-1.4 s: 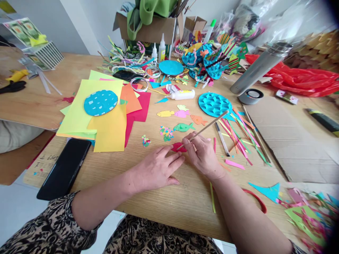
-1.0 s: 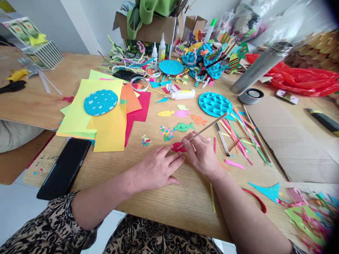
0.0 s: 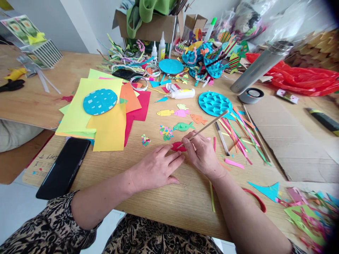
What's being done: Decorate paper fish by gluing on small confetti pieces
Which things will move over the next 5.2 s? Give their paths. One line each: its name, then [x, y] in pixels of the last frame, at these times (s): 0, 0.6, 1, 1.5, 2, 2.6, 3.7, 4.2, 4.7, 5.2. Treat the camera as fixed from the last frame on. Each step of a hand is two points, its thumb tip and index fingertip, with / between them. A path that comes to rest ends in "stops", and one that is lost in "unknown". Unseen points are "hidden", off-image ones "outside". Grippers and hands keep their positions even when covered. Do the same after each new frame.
long wooden stick: [203, 130] [231, 124] [239, 118] [220, 129] [212, 133] [229, 129] [216, 130] [225, 132] [213, 131] [224, 130]
left hand: [178, 183]/[186, 157] [182, 185]/[185, 158] [181, 184]/[186, 158] [183, 184]/[188, 157] [184, 187]/[189, 156] stops
right hand: [184, 140]/[183, 147] [197, 133]/[192, 139] [203, 127]/[196, 132] [195, 137]/[192, 142] [190, 140]/[188, 145] [198, 136]/[194, 141] [192, 138]/[191, 144] [195, 138]/[192, 145] [191, 139]/[188, 145] [197, 138]/[193, 144]

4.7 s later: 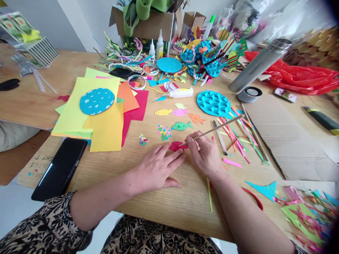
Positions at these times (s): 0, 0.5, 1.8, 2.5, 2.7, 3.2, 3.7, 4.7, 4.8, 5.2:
long wooden stick: [211, 131] [221, 130] [212, 130] [211, 130] [221, 129] [215, 130] [223, 130] [226, 132] [225, 132] [216, 130]
right hand: [188, 139]/[186, 145] [194, 138]/[191, 144] [190, 141]/[191, 148] [191, 140]/[190, 147] [194, 139]/[192, 146] [192, 139]/[190, 146] [194, 138]/[190, 144] [195, 137]/[190, 143] [194, 138]/[190, 143] [191, 140]/[189, 146]

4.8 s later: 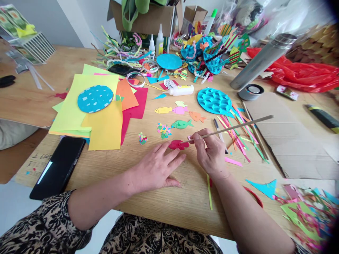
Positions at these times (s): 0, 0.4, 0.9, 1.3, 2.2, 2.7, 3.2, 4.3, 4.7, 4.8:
long wooden stick: [227, 130] [217, 129] [218, 128] [215, 130] [215, 128] [214, 128] [216, 131] [230, 127] [219, 128] [218, 129]

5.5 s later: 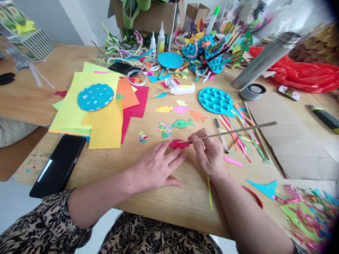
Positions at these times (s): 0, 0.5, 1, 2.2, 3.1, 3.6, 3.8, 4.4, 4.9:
long wooden stick: [227, 133] [217, 131] [214, 132] [233, 131] [214, 132] [221, 133] [254, 141] outside [240, 177]
right hand: [193, 138]/[189, 143] [190, 138]/[188, 144] [188, 140]/[184, 147] [196, 137]/[190, 141] [187, 138]/[184, 142] [190, 137]/[186, 141] [209, 134]/[199, 136] [258, 130]/[254, 119] [234, 166]/[222, 151]

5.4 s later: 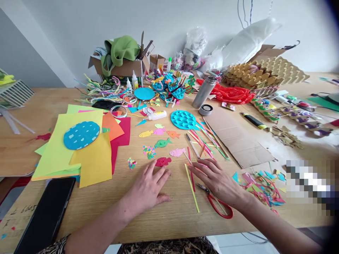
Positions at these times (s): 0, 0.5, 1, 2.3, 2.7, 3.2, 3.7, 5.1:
long wooden stick: [204, 185] [204, 204] [205, 206] [197, 203] stops
large blue triangular paper scrap: [236, 177] [236, 177] [236, 177] [236, 177] [236, 177] [236, 177] [236, 177] [193, 186]
left hand: [171, 200]/[170, 172] [171, 201]/[170, 172] [171, 202]/[170, 172] [172, 200]/[169, 172] [172, 200]/[169, 172] [171, 199]/[169, 171] [170, 199]/[170, 172] [161, 184]/[167, 170]
right hand: [200, 177]/[188, 168] [200, 197]/[187, 191] [204, 203]/[189, 192] [167, 156]/[176, 156] [166, 160]/[172, 159] [165, 156]/[170, 156] [211, 157]/[216, 157] [191, 186]/[191, 189]

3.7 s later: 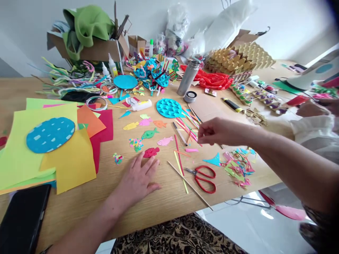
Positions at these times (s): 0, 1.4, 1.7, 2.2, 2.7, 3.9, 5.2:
large blue triangular paper scrap: [214, 161] [180, 172] [146, 187] [153, 183] [155, 180] [155, 180] hidden
left hand: [161, 187]/[158, 162] [151, 175]/[155, 161] [141, 168]/[152, 160] [137, 166]/[149, 159] [152, 199]/[156, 190] [152, 179]/[150, 169] [160, 167]/[152, 158]
right hand: [196, 142]/[201, 142] [179, 172]/[178, 174] [153, 186]/[152, 188] [169, 182]/[162, 184] [179, 176]/[181, 176] [179, 171]/[182, 176] [153, 148]/[152, 145]

